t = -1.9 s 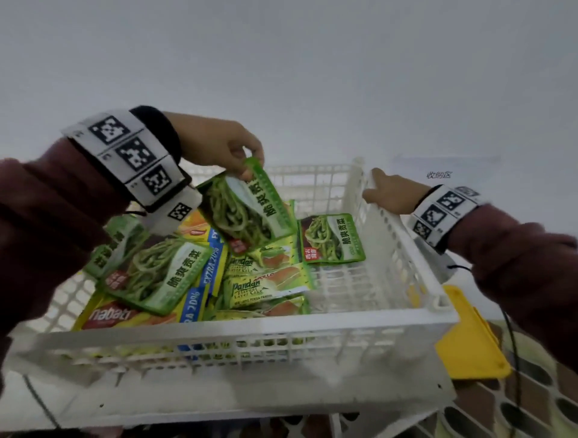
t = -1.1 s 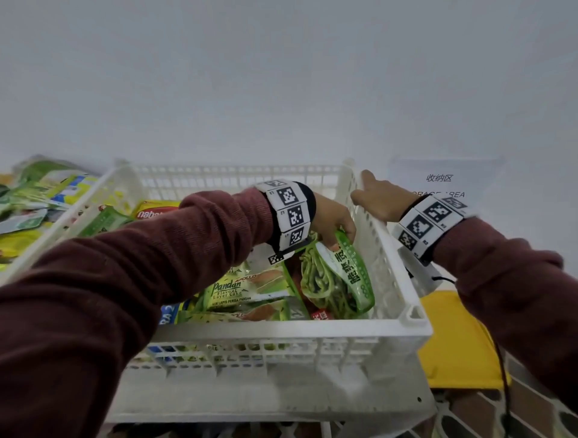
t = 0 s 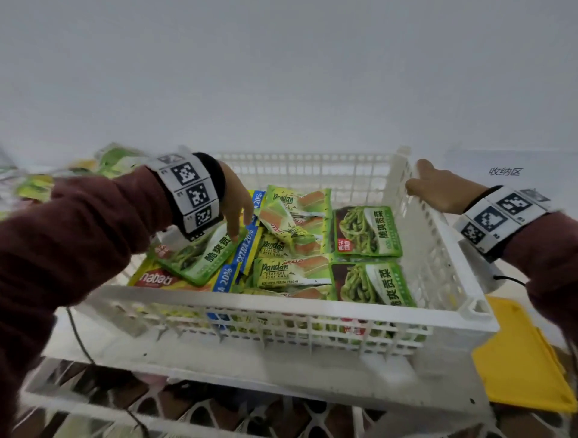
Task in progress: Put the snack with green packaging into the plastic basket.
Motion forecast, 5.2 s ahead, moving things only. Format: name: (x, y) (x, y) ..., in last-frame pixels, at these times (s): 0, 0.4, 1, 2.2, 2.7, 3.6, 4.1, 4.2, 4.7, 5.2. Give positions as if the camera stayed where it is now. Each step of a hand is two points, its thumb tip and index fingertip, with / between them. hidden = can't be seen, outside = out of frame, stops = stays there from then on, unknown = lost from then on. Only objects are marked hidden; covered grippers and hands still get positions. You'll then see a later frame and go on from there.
green vegetable snack pouch: (199, 255) (205, 257) (314, 187) (375, 286) (375, 286) hidden hidden hidden hidden hidden
green vegetable snack pouch: hidden hidden (202, 248) (202, 248) (201, 245) (376, 283) stops
green vegetable snack pouch: (175, 207) (175, 207) (175, 207) (175, 207) (175, 207) (175, 207) (175, 207) (175, 207) (151, 230) (148, 197)
left hand: (240, 237)/(250, 219) (221, 242)/(238, 221) (311, 167)/(319, 165) (224, 225)/(230, 204) (210, 233)/(220, 212) (370, 270)/(376, 255) (215, 179)/(217, 163) (175, 164)/(178, 155) (186, 176)/(176, 154) (178, 176)/(189, 158)
right hand: (408, 186)/(419, 185) (408, 188)/(418, 185) (407, 186)/(417, 183) (407, 185)/(416, 184) (406, 187)/(415, 184) (406, 186)/(415, 184) (397, 174)/(422, 182) (393, 165)/(427, 169) (189, 228)/(203, 200) (208, 187)/(205, 177)

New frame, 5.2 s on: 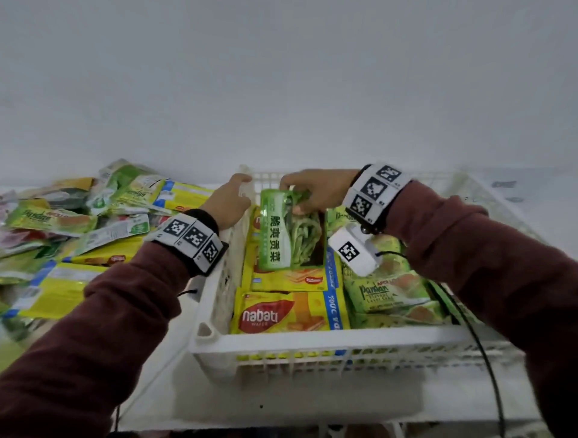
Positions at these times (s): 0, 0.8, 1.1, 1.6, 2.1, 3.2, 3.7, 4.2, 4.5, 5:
green vegetable snack pouch: (291, 228) (428, 246) (425, 245) hidden hidden (425, 241) stops
green Pandan cake packet: (354, 242) (354, 242) (354, 242) (355, 245) (360, 249) (362, 234) (366, 244) stops
right hand: (295, 210)/(286, 199) (421, 230)/(405, 206) (413, 239)/(393, 217) (343, 240)/(322, 229) (352, 234)/(335, 230) (369, 230)/(357, 217) (369, 243)/(340, 226) (374, 310)/(348, 286) (403, 325)/(401, 314) (404, 275)/(391, 265)

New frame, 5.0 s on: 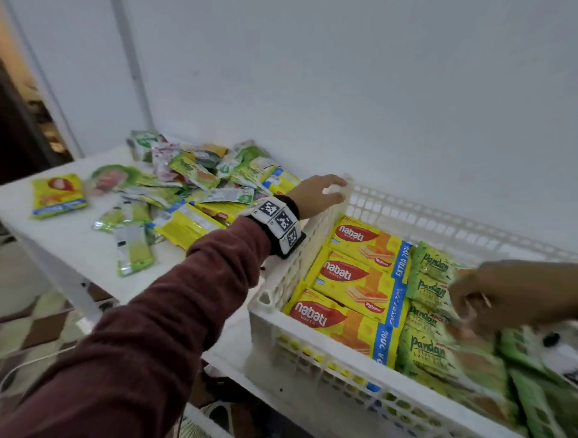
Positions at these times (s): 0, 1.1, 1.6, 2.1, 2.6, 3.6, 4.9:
yellow Nabati wafer pack: (185, 225) (196, 234) (188, 201) (191, 138) (271, 172) (245, 136) (490, 272)
yellow Nabati wafer pack: (221, 212) (203, 207) (195, 181) (261, 168) (279, 218) (239, 186) outside
yellow Nabati wafer pack: (282, 182) (282, 182) (282, 182) (282, 182) (282, 182) (228, 109) (547, 284)
small yellow Nabati wafer pack: hidden hidden (263, 232) (263, 232) (263, 232) (265, 160) (577, 394)
left hand: (341, 194)/(344, 185) (166, 243)/(197, 219) (177, 189)/(185, 182) (195, 129)/(185, 143) (272, 159)/(268, 164) (255, 127)/(232, 135) (492, 254)/(464, 254)
right hand: (479, 347)/(468, 330) (216, 213)/(213, 199) (209, 179)/(210, 171) (261, 160)/(291, 169) (281, 211)/(308, 217) (255, 189)/(270, 184) (574, 314)/outside

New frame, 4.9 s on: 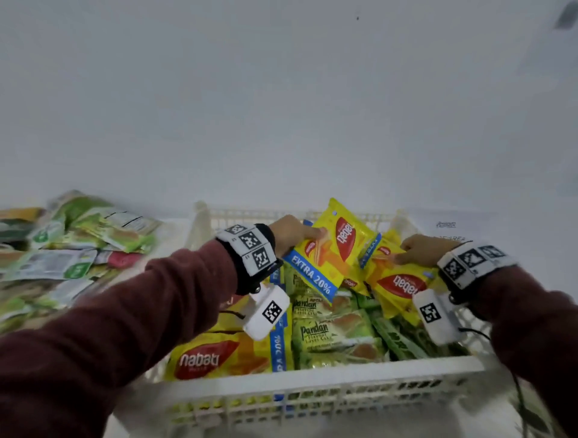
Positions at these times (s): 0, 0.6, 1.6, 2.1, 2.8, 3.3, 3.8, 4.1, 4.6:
yellow Nabati wafer pack: (332, 248) (332, 294) (311, 286) (224, 235) (222, 259) (224, 258) stops
yellow Nabati wafer pack: (397, 275) (400, 285) (375, 317) stops
yellow Nabati wafer pack: (361, 244) (306, 268) (306, 268) (306, 268) (306, 268) (306, 268) (306, 268) (306, 281) (260, 239)
small yellow Nabati wafer pack: (406, 309) hidden (366, 258) stops
left hand: (330, 234)/(314, 241) (317, 230)/(303, 238) (205, 214)/(191, 206) stops
right hand: (388, 255)/(404, 261) (382, 264)/(394, 244) (334, 247)/(337, 242) (228, 197)/(220, 199) (222, 275)/(203, 241) (252, 281)/(230, 244) (269, 270)/(247, 224) (317, 311)/(276, 254) (274, 263)/(252, 183)

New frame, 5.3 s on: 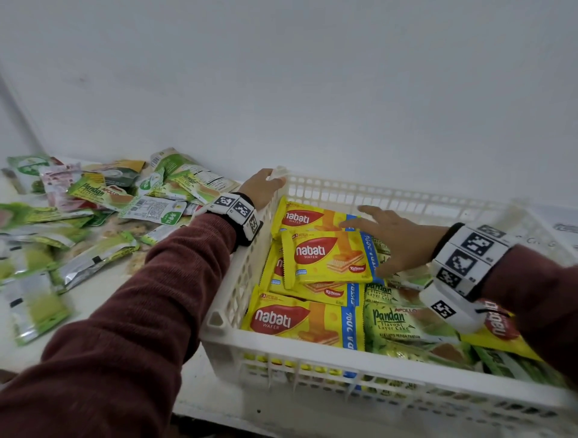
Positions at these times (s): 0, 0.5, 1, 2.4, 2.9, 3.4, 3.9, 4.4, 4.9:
yellow Nabati wafer pack: (499, 325) (499, 325) (499, 325) (387, 206) (313, 305) (311, 320) stops
yellow Nabati wafer pack: (330, 257) (310, 274) (318, 271) (312, 267) stops
small yellow Nabati wafer pack: (489, 260) (489, 260) (489, 260) (489, 260) (489, 260) (489, 260) (489, 260) (477, 285) (495, 277)
right hand: (370, 281)/(338, 222) (324, 302)/(306, 254) (347, 265)/(330, 224) (402, 192)/(400, 164) (338, 292)/(341, 271) (336, 321)/(335, 299) (339, 315)/(311, 293) (440, 256)/(461, 237) (463, 243)/(473, 235)

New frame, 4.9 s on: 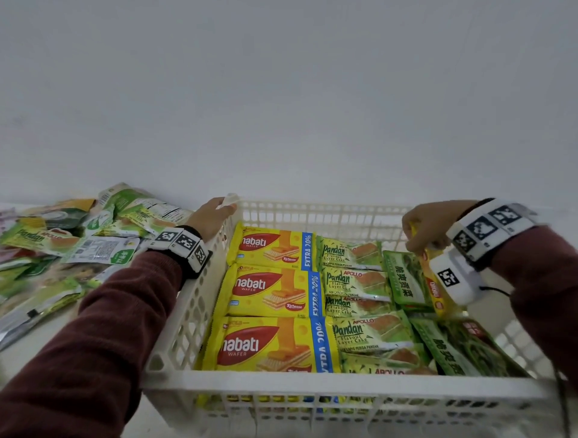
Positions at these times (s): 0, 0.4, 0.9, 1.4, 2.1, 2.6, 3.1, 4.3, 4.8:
small yellow Nabati wafer pack: (435, 278) (351, 212) (287, 243) (268, 241) (244, 235) (244, 235) (244, 235) hidden hidden
green Pandan cake packet: (38, 312) (38, 312) (38, 312) (38, 312) (38, 312) (38, 312) (58, 294) (96, 221) (57, 178)
left hand: (234, 203)/(228, 200) (235, 203)/(228, 199) (235, 203)/(228, 197) (234, 206)/(229, 220) (66, 217)/(69, 204) outside/(36, 294) (7, 341)/(40, 307) outside outside
right hand: (407, 249)/(414, 241) (374, 217)/(361, 191) (304, 257)/(306, 237) (286, 269)/(287, 239) (133, 208)/(136, 184) (97, 276)/(87, 267) (104, 297)/(98, 274) (114, 227)/(126, 206) (93, 184)/(120, 165)

